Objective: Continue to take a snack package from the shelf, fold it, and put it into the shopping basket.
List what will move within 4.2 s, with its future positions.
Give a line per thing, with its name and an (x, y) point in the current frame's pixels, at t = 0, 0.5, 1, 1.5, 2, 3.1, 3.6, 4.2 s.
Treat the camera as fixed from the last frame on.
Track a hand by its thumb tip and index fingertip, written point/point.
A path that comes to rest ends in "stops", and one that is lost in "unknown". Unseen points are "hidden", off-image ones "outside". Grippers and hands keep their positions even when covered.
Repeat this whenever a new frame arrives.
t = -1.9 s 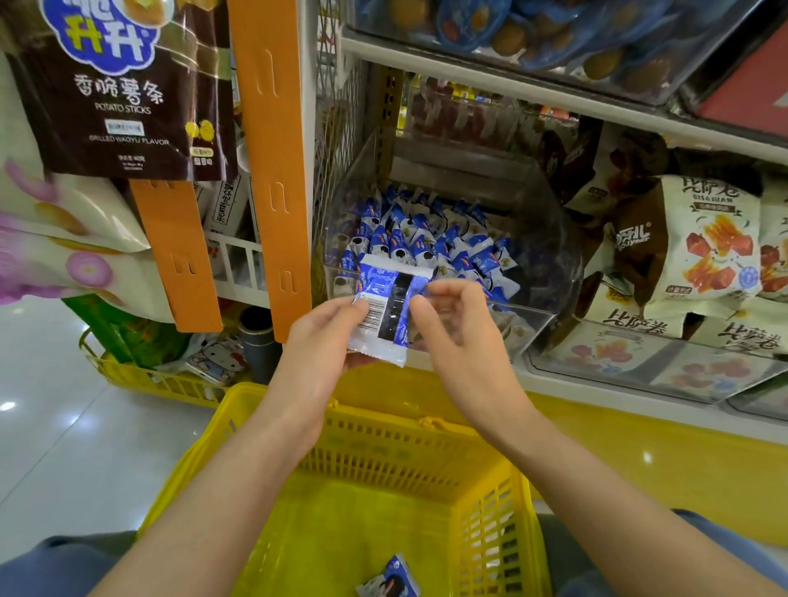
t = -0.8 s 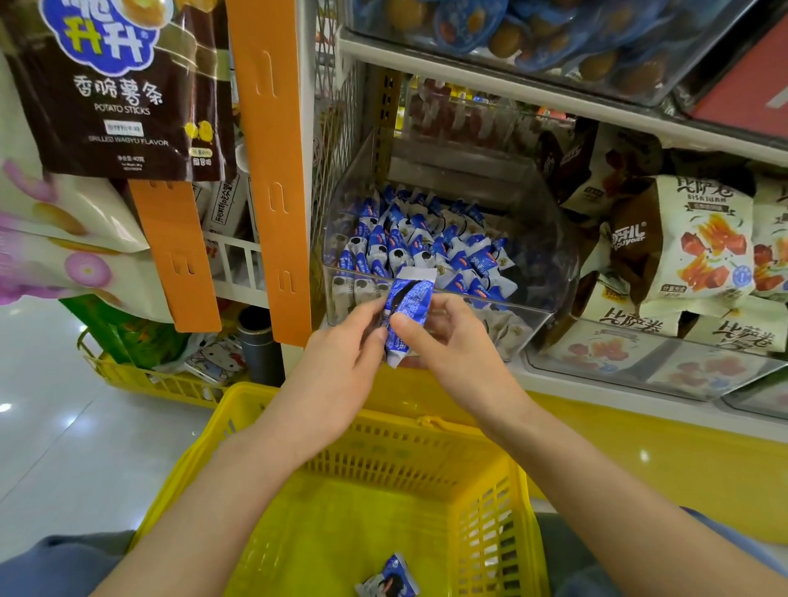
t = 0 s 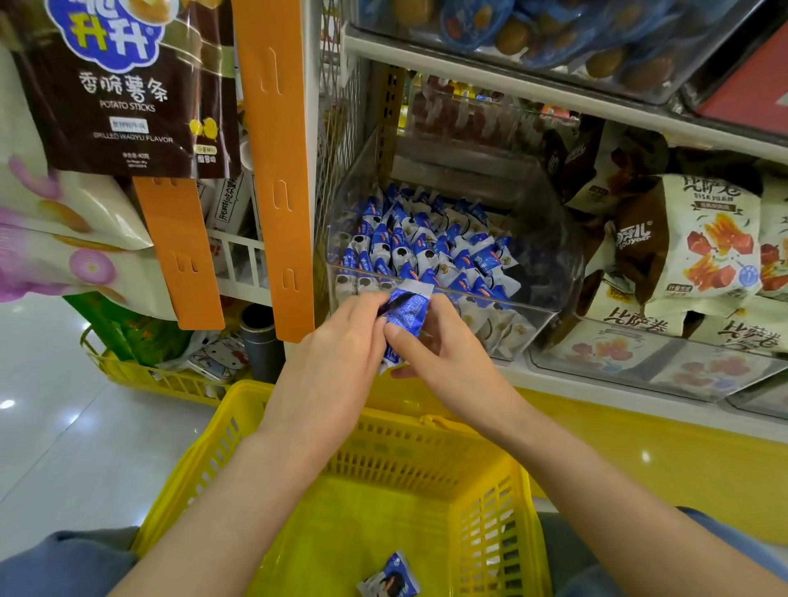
blue and white cookie packet: (405, 316) (392, 325) (405, 325) (375, 319) (419, 274) (395, 195) (370, 207) (365, 208)
left hand: (386, 313)/(393, 285) (373, 303)/(387, 298) (397, 302)/(409, 300) (345, 281)/(367, 288) (363, 223)/(383, 244) (380, 195)/(383, 198) (363, 212)/(364, 200) (360, 219)/(364, 201)
right hand: (383, 319)/(390, 308) (381, 317)/(389, 298) (372, 345)/(411, 291) (366, 350)/(367, 322) (415, 272)/(403, 293) (400, 198)/(396, 197) (448, 229)/(457, 231) (461, 197)/(470, 198)

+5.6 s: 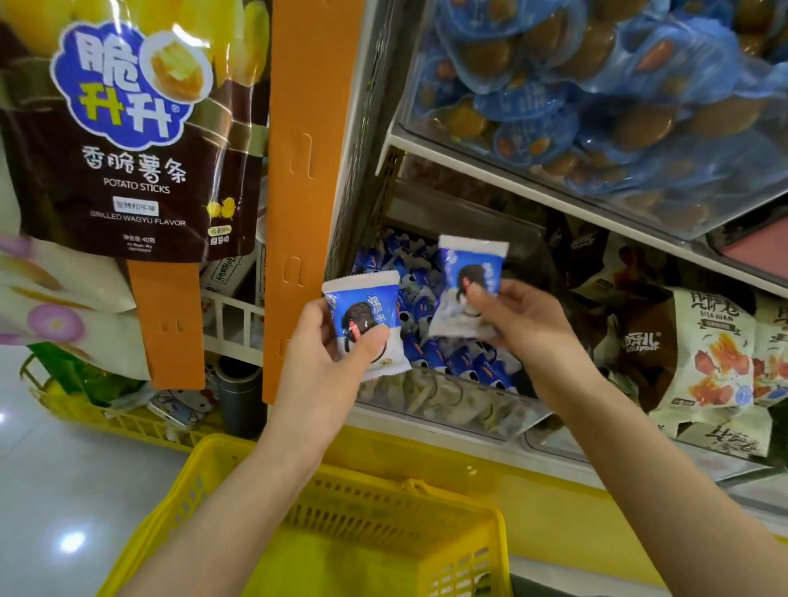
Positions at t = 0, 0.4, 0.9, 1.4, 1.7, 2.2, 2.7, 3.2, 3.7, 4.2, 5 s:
blue and white cookie packet: (367, 325) (370, 322) (369, 322) (373, 326) (391, 351) (386, 454) (406, 452) (414, 418) (423, 460) (411, 464) (422, 421)
blue and white cookie packet: (468, 287) (455, 277) (445, 289) hidden hidden hidden hidden hidden hidden hidden hidden
left hand: (387, 325)/(364, 297) (390, 321)/(370, 295) (388, 320)/(365, 295) (389, 322)/(372, 296) (385, 326)/(396, 317) (390, 392)/(397, 410) (420, 413)/(408, 406) (397, 399)/(404, 388) (410, 411)/(423, 416) (406, 406)/(416, 421) (447, 439)/(421, 397)
right hand: (461, 285)/(465, 287) (454, 281)/(464, 288) (441, 290)/(455, 286) (440, 266)/(439, 281) (410, 295)/(398, 319) (402, 402)/(396, 407) (425, 400)/(431, 416) (433, 435)/(429, 424) (413, 429)/(415, 415) (417, 416)/(415, 420) (452, 382)/(432, 388)

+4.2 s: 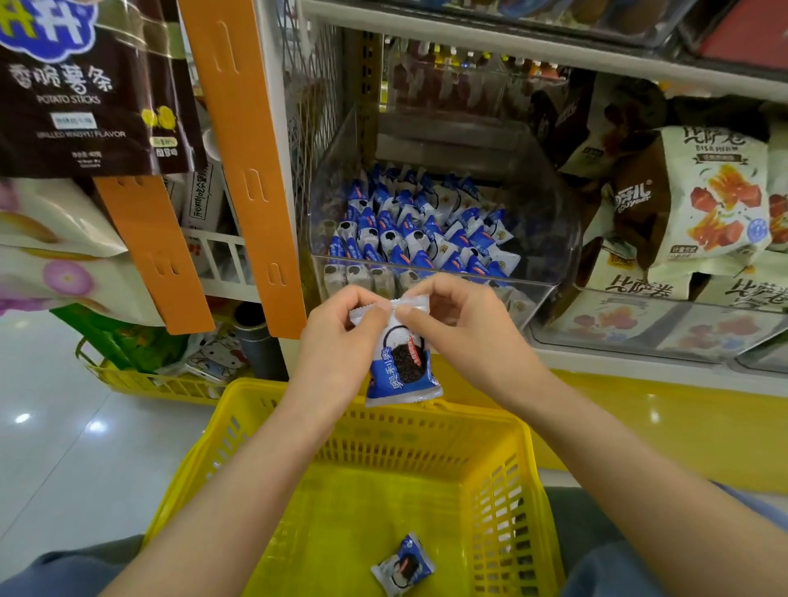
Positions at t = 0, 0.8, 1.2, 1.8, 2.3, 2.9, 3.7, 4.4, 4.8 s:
blue and white cookie packet: (398, 351) (404, 312) (392, 307) (398, 313) (388, 319) (402, 312) (381, 304) (384, 339) (386, 337)
left hand: (386, 300)/(396, 310) (431, 325)/(401, 290) (396, 292)/(400, 287) (419, 296)/(410, 291) (384, 287)/(378, 280) (388, 308)/(400, 256) (350, 280)/(378, 292) (376, 279)/(388, 286) (387, 274)/(396, 300)
right hand: (396, 305)/(395, 309) (425, 266)/(411, 280) (396, 293)/(395, 281) (413, 296)/(402, 288) (397, 293)/(389, 283) (392, 335)/(405, 280) (369, 318)/(387, 259) (403, 289)/(397, 296) (404, 285)/(397, 294)

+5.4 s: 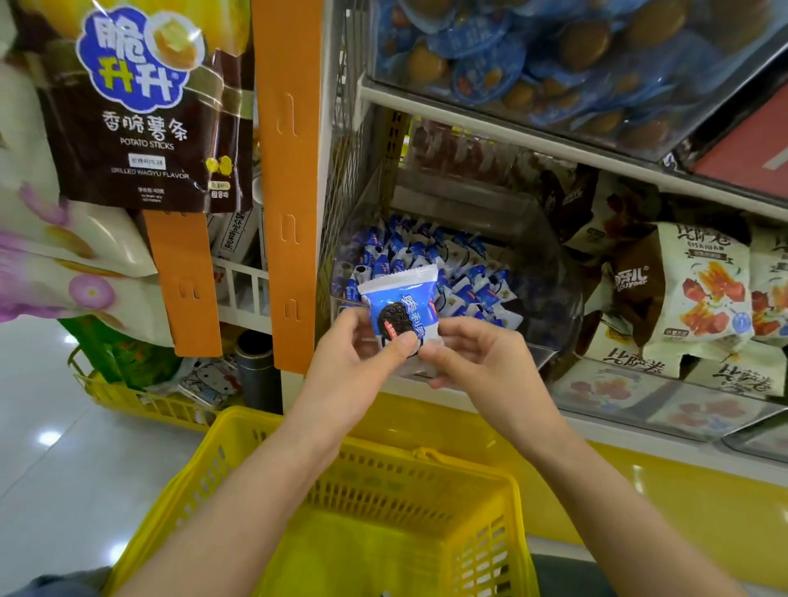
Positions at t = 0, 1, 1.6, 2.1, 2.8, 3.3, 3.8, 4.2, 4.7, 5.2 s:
blue and white cookie packet: (404, 316) (375, 290) (383, 304) (378, 309) (369, 304) (377, 305) (375, 296) (390, 318) (412, 362) (405, 366)
blue and white cookie packet: hidden hidden (468, 230) (468, 231) (468, 231) (463, 260) hidden hidden hidden hidden
left hand: (416, 329)/(406, 307) (379, 271)/(370, 262) (380, 288)/(381, 295) (404, 283)/(399, 275) (384, 287)/(388, 273) (392, 285)/(393, 274) (384, 275)/(380, 270) (402, 310)/(389, 275) (418, 313)/(418, 318) (402, 311)/(410, 314)
right hand: (417, 348)/(414, 326) (472, 264)/(478, 277) (474, 225)/(478, 237) (391, 298)/(383, 286) (476, 229)/(473, 236) (466, 265)/(472, 267) (453, 259)/(457, 276) (399, 260)/(387, 279) (419, 302)/(413, 322) (419, 310)/(412, 327)

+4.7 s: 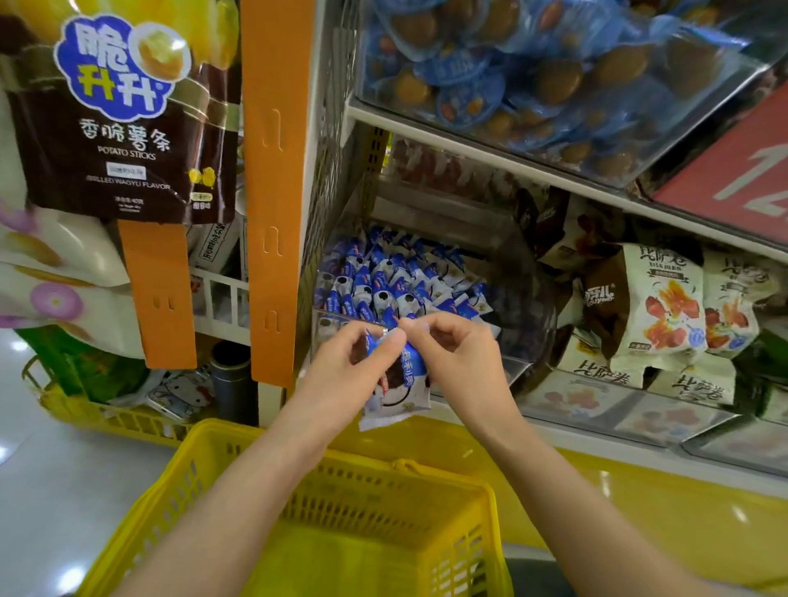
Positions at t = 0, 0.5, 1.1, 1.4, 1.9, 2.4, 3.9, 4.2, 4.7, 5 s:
blue and white cookie packet: (394, 375) (387, 379) (397, 349) (388, 332) (387, 364) (391, 382) (378, 316) (393, 331) (404, 336) (404, 339)
left hand: (400, 327)/(400, 331) (385, 325)/(393, 328) (407, 342)/(392, 323) (383, 319)/(363, 302) (382, 326)/(390, 335) (389, 326)/(395, 347) (369, 311)/(360, 277) (387, 337)/(384, 295) (401, 346)/(392, 283) (386, 342)/(398, 295)
right hand: (402, 316)/(395, 335) (402, 324)/(395, 341) (424, 318)/(421, 321) (418, 332)/(408, 332) (387, 350)/(398, 305) (395, 348)/(396, 341) (394, 350)/(393, 322) (412, 322)/(401, 311) (404, 332)/(405, 322) (383, 347)/(399, 322)

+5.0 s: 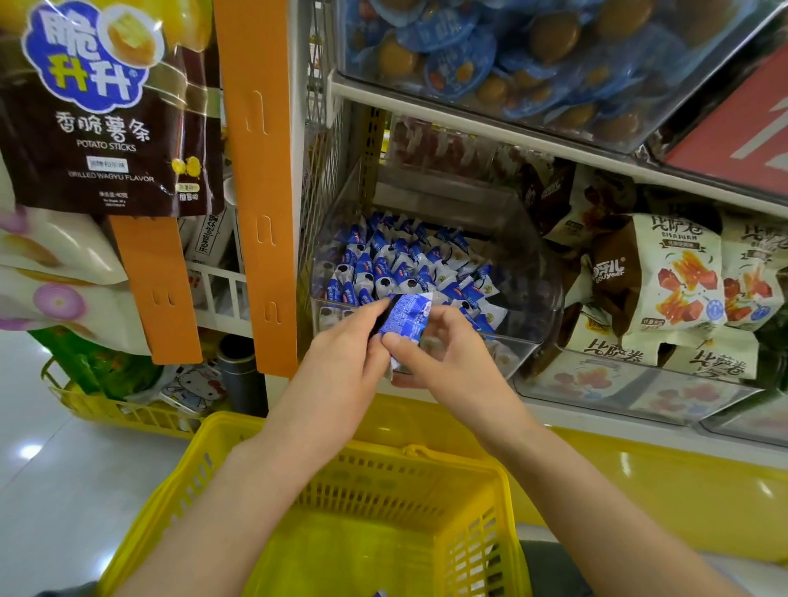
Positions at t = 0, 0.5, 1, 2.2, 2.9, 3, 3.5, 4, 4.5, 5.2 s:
blue and white cookie packet: (404, 325) (393, 336) (386, 339) (394, 319) (366, 246) (356, 247) (358, 248) (359, 247) (368, 269) (407, 293)
left hand: (385, 328)/(396, 280) (375, 316)/(384, 286) (367, 309)/(383, 298) (388, 303)/(401, 311) (363, 245)/(362, 232) (356, 246)/(352, 235) (355, 246)/(358, 230) (356, 244)/(357, 234) (359, 266)/(356, 251) (380, 294)/(389, 303)
right hand: (382, 334)/(399, 307) (374, 348)/(385, 311) (374, 331)/(378, 310) (384, 354)/(396, 312) (460, 257)/(472, 248) (458, 264)/(468, 258) (454, 265)/(457, 279) (464, 245)/(472, 245) (423, 274)/(430, 271) (473, 231)/(481, 218)

